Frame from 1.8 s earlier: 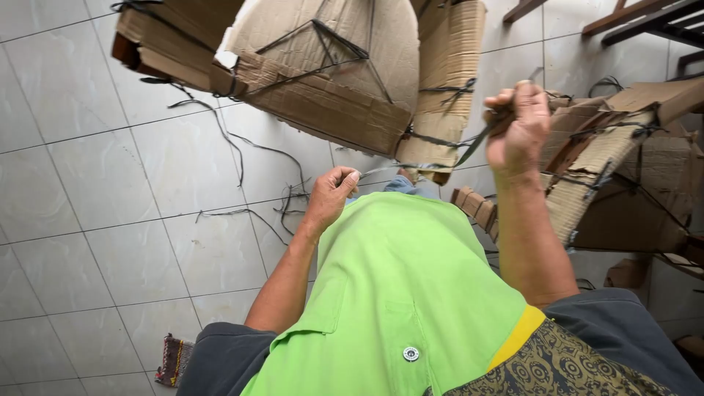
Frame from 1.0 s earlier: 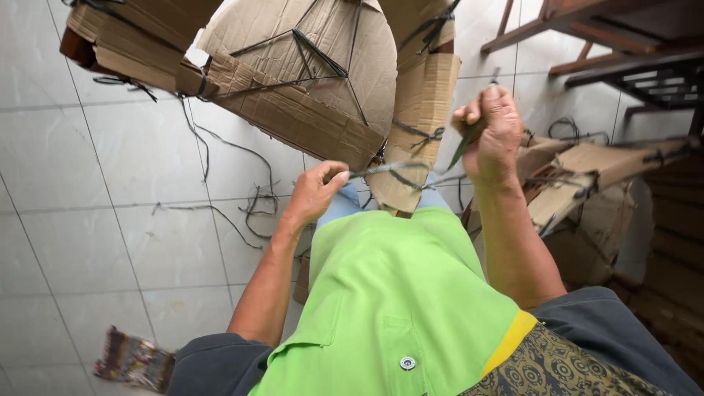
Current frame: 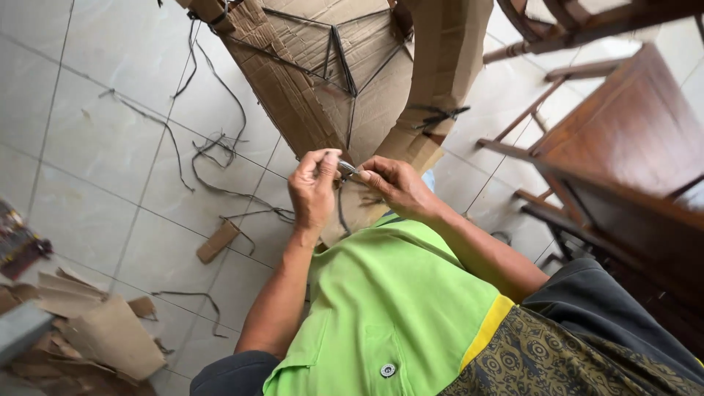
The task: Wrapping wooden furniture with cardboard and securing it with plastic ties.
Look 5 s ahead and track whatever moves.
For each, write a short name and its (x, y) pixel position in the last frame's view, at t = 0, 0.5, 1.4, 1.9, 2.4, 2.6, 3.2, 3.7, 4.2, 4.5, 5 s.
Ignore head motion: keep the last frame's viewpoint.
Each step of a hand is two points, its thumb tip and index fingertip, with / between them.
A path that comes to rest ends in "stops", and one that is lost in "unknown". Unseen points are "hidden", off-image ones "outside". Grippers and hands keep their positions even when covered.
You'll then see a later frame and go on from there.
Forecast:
black plastic tie: (348, 171) (519, 126) (404, 82) (399, 70) (420, 32) (434, 36) (481, 16) (469, 31) (460, 59) (469, 47) (472, 51)
left hand: (332, 154)/(338, 152) (419, 136)/(413, 130) (403, 86)/(405, 97) (378, 47)/(388, 49) (423, 32)/(433, 42) (436, 42)/(444, 51) (486, 21)/(481, 27) (449, 57)/(456, 48) (450, 51)/(454, 45) (468, 42)/(458, 53) (445, 53)/(442, 67)
right hand: (357, 176)/(353, 182) (628, 98)/(624, 108) (464, 79)/(463, 84) (477, 82)/(474, 85) (506, 64)/(490, 61) (480, 72)/(471, 71) (461, 49)/(460, 55) (474, 41)/(482, 26) (465, 67)/(461, 69) (473, 48)/(471, 52) (513, 40)/(519, 52)

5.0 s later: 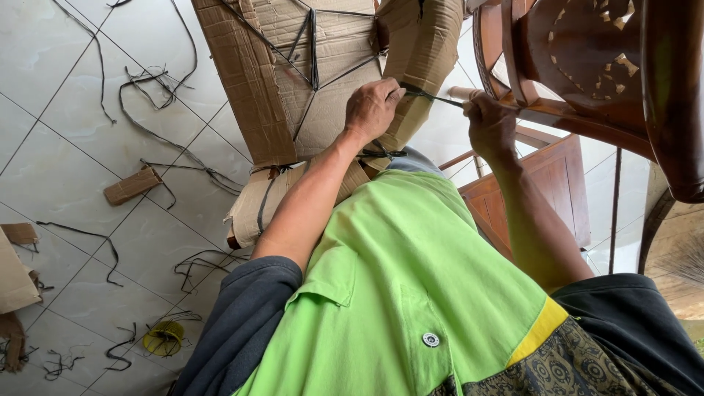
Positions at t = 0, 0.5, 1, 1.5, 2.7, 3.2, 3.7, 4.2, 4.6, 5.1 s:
black plastic tie: (427, 96) (435, 97) (440, 93) (446, 93) (429, 68) (425, 68) (425, 70) (423, 69) (430, 70) (430, 73)
left hand: (401, 90)/(395, 101) (411, 84)/(411, 93) (440, 103)/(438, 95) (425, 89)/(435, 87) (434, 85)/(427, 99) (432, 80)/(428, 96) (431, 82)/(428, 89) (432, 83)/(420, 74) (427, 91)/(417, 66) (423, 92)/(430, 59)
right hand: (464, 99)/(466, 112) (481, 108)/(473, 122) (451, 89)/(463, 98) (501, 79)/(510, 66) (454, 68)/(441, 54) (434, 86)/(440, 89) (435, 93)/(432, 82) (445, 89)/(438, 88) (431, 97)/(429, 85) (439, 93)/(425, 94)

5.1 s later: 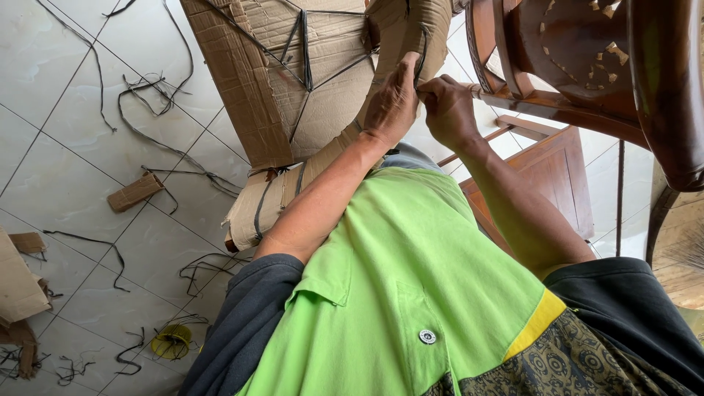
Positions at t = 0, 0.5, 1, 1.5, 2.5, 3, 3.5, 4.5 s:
cardboard-wrapped wooden chair: (319, 80) (319, 80) (319, 80) (319, 80) (331, 92) (328, 94) (321, 109) (351, 67)
black plastic tie: (420, 70) (427, 80) (421, 88) (406, 97) stops
left hand: (413, 90)/(417, 57) (417, 102)/(414, 92) (407, 94)/(405, 99) (382, 119)/(377, 105) (301, 225)/(287, 185) (288, 235)/(271, 212) (235, 257)/(249, 210) (122, 249)/(135, 246)
right hand: (429, 91)/(415, 92) (419, 93)/(420, 96) (433, 83)/(435, 94) (443, 85)/(440, 96) (389, 109)/(414, 97) (393, 112)/(410, 103) (357, 150)/(400, 150) (369, 178)/(376, 171)

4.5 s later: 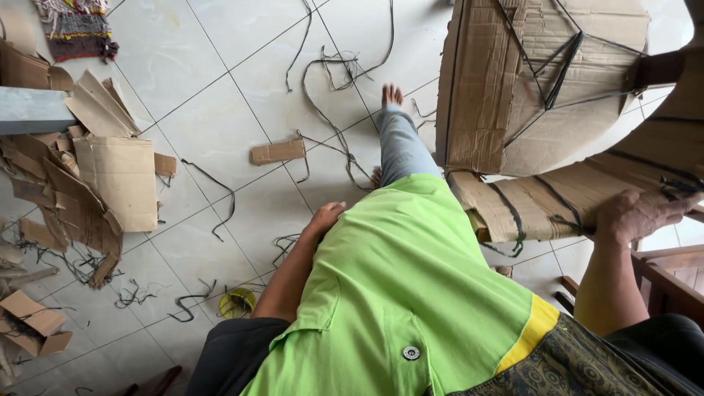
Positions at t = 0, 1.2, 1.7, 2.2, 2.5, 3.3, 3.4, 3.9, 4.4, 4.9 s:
cardboard-wrapped wooden chair: (567, 105) (555, 85) stops
left hand: (345, 203)/(339, 203) (345, 40)/(321, 44) (318, 26)/(309, 25) (308, 29)/(299, 29) (308, 19)/(301, 24) outside outside outside outside outside
right hand: (625, 216)/(629, 211) outside/(413, 2) (401, 25)/(413, 11) (385, 2)/outside (354, 17)/(352, 11) outside outside outside (523, 6)/(521, 8) (533, 6)/(535, 1)

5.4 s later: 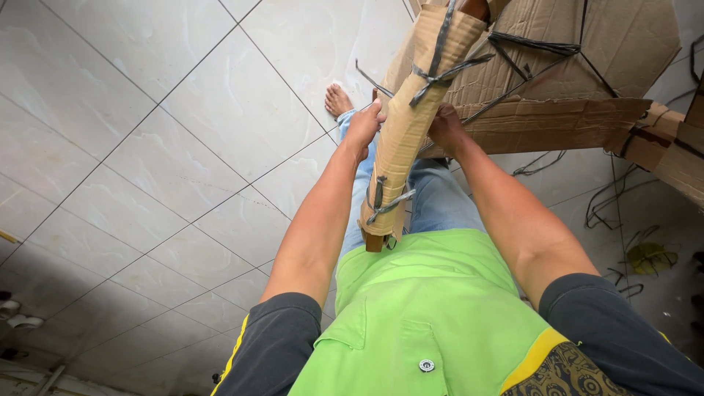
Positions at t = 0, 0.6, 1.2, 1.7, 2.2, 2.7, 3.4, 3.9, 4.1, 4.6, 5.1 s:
black plastic tie: (374, 84) (371, 114) (440, 188) (408, 187) (400, 189) (392, 189) (382, 176) (387, 163) (394, 185) (392, 174) (391, 159)
left hand: (380, 99)/(382, 105) (338, 110)/(354, 111) (376, 184)/(379, 170) (404, 169)/(408, 156) (414, 176)/(402, 190) (397, 178)/(408, 174) (391, 166)/(391, 166) (381, 161)/(368, 129) (366, 166)/(365, 154) (385, 170)/(378, 173) (359, 160)/(361, 174)
right hand: (427, 109)/(417, 106) (465, 141)/(460, 133) (465, 194)/(451, 193) (419, 205)/(408, 204) (418, 198)/(407, 182) (406, 202)/(399, 202) (398, 196)/(396, 181) (402, 171)/(401, 171) (402, 180)/(400, 187) (399, 172)/(399, 176) (426, 150)/(429, 160)

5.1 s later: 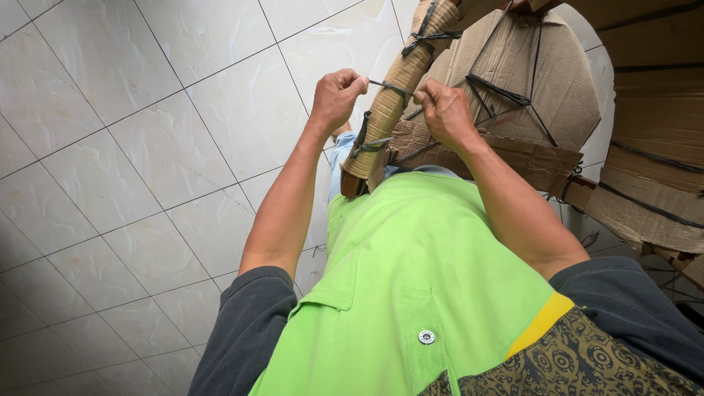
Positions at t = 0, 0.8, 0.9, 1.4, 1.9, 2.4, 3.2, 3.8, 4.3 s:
black plastic tie: (391, 87) (393, 78) (394, 78) (394, 78) (397, 69) (393, 83) (387, 74) (393, 88) (400, 85)
left hand: (366, 80)/(365, 95) (399, 85)/(401, 86) (400, 85)/(401, 86) (396, 75)/(392, 71) (389, 87)/(387, 60) (382, 84)/(384, 60) (386, 84)/(383, 90) (374, 93)/(372, 96) (388, 84)/(387, 71)
right hand: (417, 92)/(418, 103) (409, 68)/(397, 60) (403, 76)/(394, 66) (398, 85)/(398, 83) (399, 73)/(402, 75) (398, 84)/(395, 82) (394, 82)/(392, 84) (409, 85)/(411, 92) (440, 100)/(436, 99)

